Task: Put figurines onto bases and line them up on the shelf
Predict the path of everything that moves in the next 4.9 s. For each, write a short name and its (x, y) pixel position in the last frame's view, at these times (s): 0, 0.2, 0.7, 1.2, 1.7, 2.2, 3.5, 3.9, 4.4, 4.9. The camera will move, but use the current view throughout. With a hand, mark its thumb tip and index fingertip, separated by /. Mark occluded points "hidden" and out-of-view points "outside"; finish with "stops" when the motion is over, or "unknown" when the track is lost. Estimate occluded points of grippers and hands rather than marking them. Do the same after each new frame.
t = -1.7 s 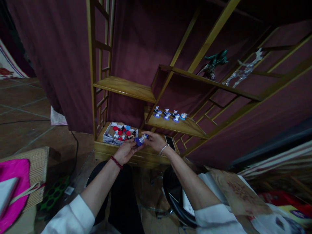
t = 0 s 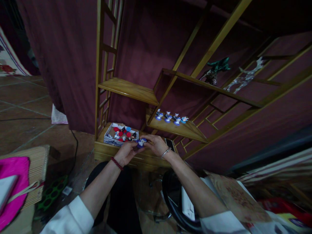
small white figurine on a dark blue round base: (141, 142) (140, 143) (140, 143) (140, 142) (140, 142) (139, 141) (136, 141) (136, 143) (134, 145) (128, 154)
left hand: (139, 144)/(140, 141) (138, 142)/(140, 140) (136, 140)/(139, 139) (136, 140)/(139, 139) (136, 140)/(139, 139) (136, 140)/(139, 139) (133, 141)/(135, 139) (133, 142)/(135, 140) (131, 143)/(133, 141) (126, 152)/(128, 149)
right hand: (144, 143)/(139, 138) (144, 143)/(139, 139) (143, 144)/(138, 139) (142, 144)/(140, 138) (141, 143)/(141, 138) (140, 144)/(139, 138) (137, 143)/(133, 138) (137, 144)/(133, 138) (135, 146)/(131, 140) (130, 155)/(125, 148)

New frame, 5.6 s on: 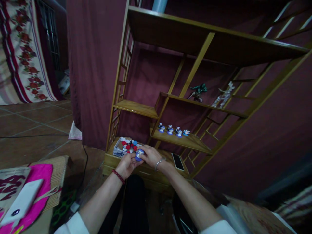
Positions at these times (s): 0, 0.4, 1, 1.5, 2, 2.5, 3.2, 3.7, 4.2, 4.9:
small white figurine on a dark blue round base: (139, 155) (140, 150) (148, 146) (154, 147) (157, 149) (161, 148) (158, 146) (151, 145) (145, 146) (141, 149)
left hand: (137, 155)/(138, 153) (138, 151)/(140, 148) (146, 146)/(147, 144) (152, 146)/(153, 145) (156, 148)/(157, 147) (159, 149)/(160, 147) (156, 149)/(158, 146) (149, 147)/(150, 144) (144, 149)/(145, 146) (140, 151)/(141, 148)
right hand: (140, 156)/(136, 150) (142, 151)/(138, 147) (149, 147)/(145, 144) (155, 148)/(152, 145) (158, 151)/(156, 146) (163, 150)/(162, 144) (160, 147)/(159, 144) (153, 146)/(151, 142) (146, 148)/(144, 145) (142, 151)/(140, 148)

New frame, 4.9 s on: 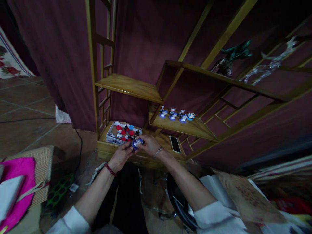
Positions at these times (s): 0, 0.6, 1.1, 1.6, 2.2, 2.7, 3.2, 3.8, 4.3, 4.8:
small white figurine on a dark blue round base: (136, 144) (129, 147) (125, 148) (124, 148) (124, 147) (123, 148) (124, 148) (123, 147) stops
left hand: (135, 148)/(137, 142) (127, 151)/(130, 147) (124, 154)/(126, 148) (124, 152)/(126, 147) (124, 152)/(126, 146) (123, 153)/(125, 147) (124, 153)/(126, 147) stops
right hand: (138, 145)/(136, 141) (130, 149)/(129, 144) (126, 149)/(127, 146) (125, 148)/(127, 145) (124, 147)/(125, 144) (125, 149)/(122, 145) (124, 149)/(124, 145) (124, 148)/(124, 143) (127, 149)/(123, 143) (126, 149)/(123, 138)

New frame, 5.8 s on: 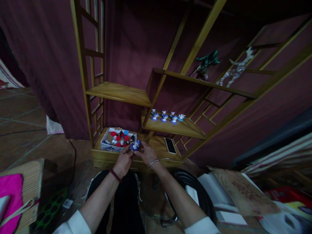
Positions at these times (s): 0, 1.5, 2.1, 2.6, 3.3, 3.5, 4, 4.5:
small white figurine on a dark blue round base: (136, 146) (172, 142) (179, 137) (183, 133) (185, 133) (186, 133) (190, 132) (190, 130)
left hand: (136, 151)/(135, 145) (172, 144)/(171, 142) (179, 140)/(179, 138) (183, 138)/(184, 135) (185, 137)/(186, 135) (186, 138)/(188, 135) (188, 137)/(194, 134) (189, 136)/(191, 134)
right hand: (135, 152)/(136, 144) (172, 149)/(171, 138) (178, 145)/(178, 137) (181, 140)/(181, 135) (182, 140)/(183, 136) (183, 140)/(184, 137) (188, 138)/(187, 136) (187, 135)/(188, 133)

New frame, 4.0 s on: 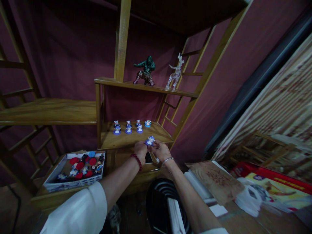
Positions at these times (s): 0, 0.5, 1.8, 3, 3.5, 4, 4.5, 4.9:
small white figurine on a dark blue round base: (150, 140) (151, 138) (151, 131) (148, 128) stops
left hand: (149, 147)/(153, 143) (150, 145)/(152, 142) (151, 142)/(152, 140) (150, 137)/(151, 135) stops
right hand: (150, 147)/(150, 145) (149, 143)/(151, 141) (151, 135)/(152, 128) (149, 132)/(149, 126) stops

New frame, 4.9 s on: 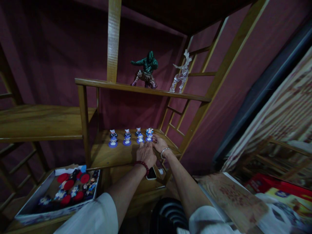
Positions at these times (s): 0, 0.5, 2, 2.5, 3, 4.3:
right hand: (151, 143)/(150, 135) (155, 141)/(153, 134) (140, 132)/(138, 130) (142, 132)/(138, 130) (142, 132)/(139, 127) (148, 141)/(146, 138)

